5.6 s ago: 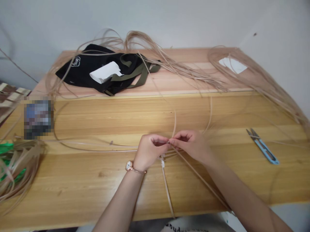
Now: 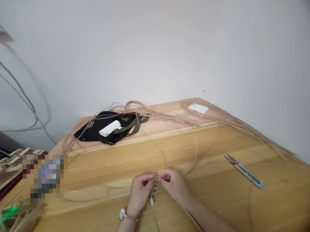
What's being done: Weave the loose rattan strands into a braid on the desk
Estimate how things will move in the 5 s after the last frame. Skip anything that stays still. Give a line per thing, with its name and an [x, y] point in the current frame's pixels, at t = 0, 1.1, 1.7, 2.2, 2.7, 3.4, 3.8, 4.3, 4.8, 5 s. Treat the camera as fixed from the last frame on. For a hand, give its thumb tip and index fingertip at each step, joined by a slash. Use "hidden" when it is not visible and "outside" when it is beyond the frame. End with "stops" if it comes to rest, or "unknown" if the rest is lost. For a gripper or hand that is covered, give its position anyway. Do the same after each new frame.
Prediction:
right hand: [161, 179]/[159, 180] [159, 175]/[159, 177] [160, 190]/[156, 193] [159, 189]/[157, 192] [160, 187]/[158, 190] [160, 185]/[158, 189] [160, 185]/[158, 188] [160, 185]/[158, 188] [161, 179]/[161, 183] [161, 178]/[161, 182]

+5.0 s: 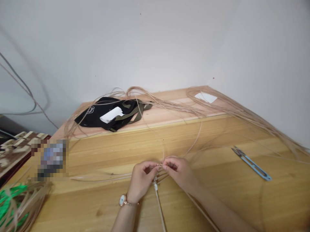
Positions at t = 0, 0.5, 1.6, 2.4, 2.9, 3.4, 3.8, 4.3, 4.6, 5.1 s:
right hand: [165, 166]/[165, 170] [166, 167]/[164, 170] [164, 165]/[163, 168] [163, 164]/[163, 167] [164, 166]/[163, 167] [169, 164]/[167, 167] [168, 166]/[167, 169] [166, 167]/[165, 169] [167, 166]/[160, 164] [163, 166]/[164, 169]

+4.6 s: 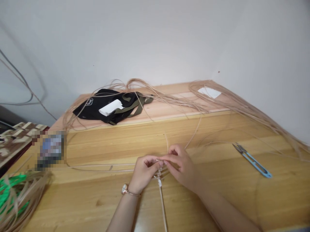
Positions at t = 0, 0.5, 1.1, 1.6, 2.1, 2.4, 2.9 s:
tan rattan braid with loose strands: [160, 173] [160, 173] [159, 171] [154, 172] [154, 169] [152, 175] [153, 171]
left hand: [164, 163]/[165, 162] [162, 164]/[166, 163] [161, 162]/[163, 165] [161, 159]/[161, 158] [159, 158]/[160, 157] [161, 159]/[162, 159] [158, 158]/[158, 158]
right hand: [167, 161]/[160, 158] [163, 161]/[164, 163] [158, 156]/[158, 161] [141, 156]/[133, 146] [135, 153]/[122, 133] [131, 143]/[126, 141] [145, 151]/[139, 146]

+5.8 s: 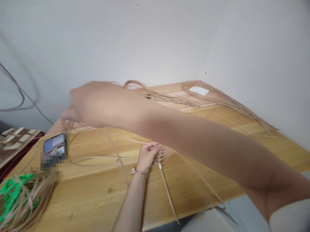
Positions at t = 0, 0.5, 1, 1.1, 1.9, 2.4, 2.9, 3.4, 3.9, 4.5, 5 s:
tan rattan braid with loose strands: [160, 157] [160, 155] [162, 158] [162, 159] [166, 163] stops
left hand: [162, 146]/[162, 146] [161, 146]/[161, 146] [161, 150]/[163, 152] [162, 152]/[164, 153] [166, 154]/[168, 158] [165, 154]/[169, 156] [166, 154]/[169, 157] [166, 153]/[169, 156] stops
right hand: [46, 95]/[49, 115] [159, 142]/[159, 147] [161, 141]/[163, 147] [162, 142]/[163, 147] [163, 148]/[163, 150] [167, 147]/[169, 151] [168, 153]/[170, 155] [172, 154]/[171, 159] [167, 151]/[165, 155] [166, 150]/[167, 153] [166, 148]/[166, 151]

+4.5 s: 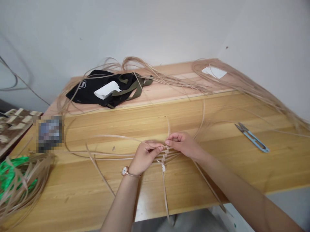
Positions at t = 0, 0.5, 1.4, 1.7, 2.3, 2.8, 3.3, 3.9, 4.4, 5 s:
tan rattan braid with loose strands: [165, 157] [164, 156] [161, 156] [161, 155] [161, 152] [163, 152] [163, 150] [165, 151] [166, 150] [165, 154]
left hand: [164, 148]/[168, 148] [164, 147]/[167, 147] [168, 146]/[171, 145] [166, 145]/[169, 146] [161, 140]/[163, 141] [162, 142]/[163, 143] [160, 135]/[162, 140] [159, 138]/[162, 141] [161, 139]/[164, 142] [166, 142]/[168, 143]
right hand: [165, 143]/[167, 145] [166, 140]/[166, 143] [166, 143]/[166, 145] [166, 142]/[166, 144] [165, 139]/[165, 139] [168, 138]/[167, 138] [168, 137]/[167, 136] [170, 138]/[170, 140] [170, 136]/[170, 139] [168, 140]/[168, 144]

